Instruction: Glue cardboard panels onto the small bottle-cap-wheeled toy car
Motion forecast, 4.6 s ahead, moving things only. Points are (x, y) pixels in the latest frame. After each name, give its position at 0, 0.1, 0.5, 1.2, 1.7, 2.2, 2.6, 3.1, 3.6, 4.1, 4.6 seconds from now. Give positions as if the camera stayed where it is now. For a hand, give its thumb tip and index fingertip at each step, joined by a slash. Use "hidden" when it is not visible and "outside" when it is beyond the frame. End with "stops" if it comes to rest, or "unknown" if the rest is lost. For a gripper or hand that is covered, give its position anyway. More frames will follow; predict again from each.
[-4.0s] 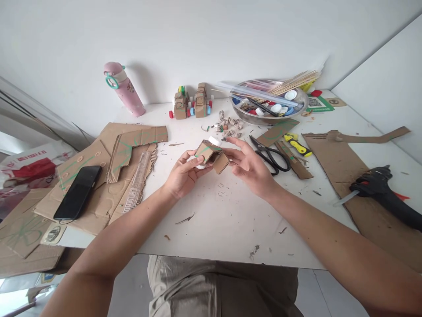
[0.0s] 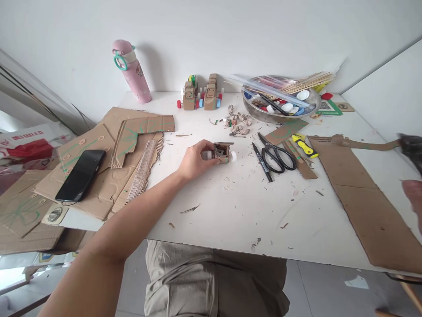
black hot glue gun: (413, 154) (382, 163) (254, 149) (247, 152) (248, 153) (251, 156) (254, 159) (258, 160) (267, 159) (271, 157) (269, 154)
right hand: (377, 175)/(399, 188) (352, 171)/(355, 194) (239, 151)/(251, 173) (234, 155)/(243, 172) (234, 157)/(246, 175) (238, 160)/(250, 180) (239, 163)/(252, 182) (245, 164)/(260, 185) (253, 162)/(269, 184) (258, 162)/(273, 184) (253, 158)/(270, 180)

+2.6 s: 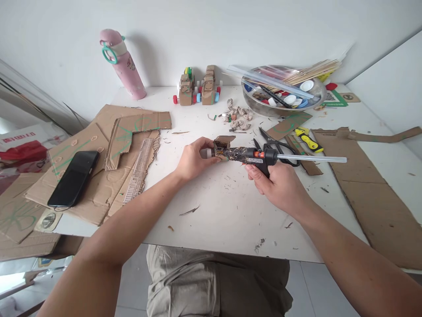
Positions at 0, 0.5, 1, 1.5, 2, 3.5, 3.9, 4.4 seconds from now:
black hot glue gun: (257, 157) (261, 158) (271, 157) (274, 154) (272, 152) (401, 181) (395, 189) (395, 189)
right hand: (241, 162)/(254, 181) (247, 163)/(262, 183) (256, 161)/(273, 183) (261, 160)/(277, 183) (255, 156)/(273, 178) (375, 182)/(351, 173) (224, 136)/(209, 137) (221, 155)/(208, 144)

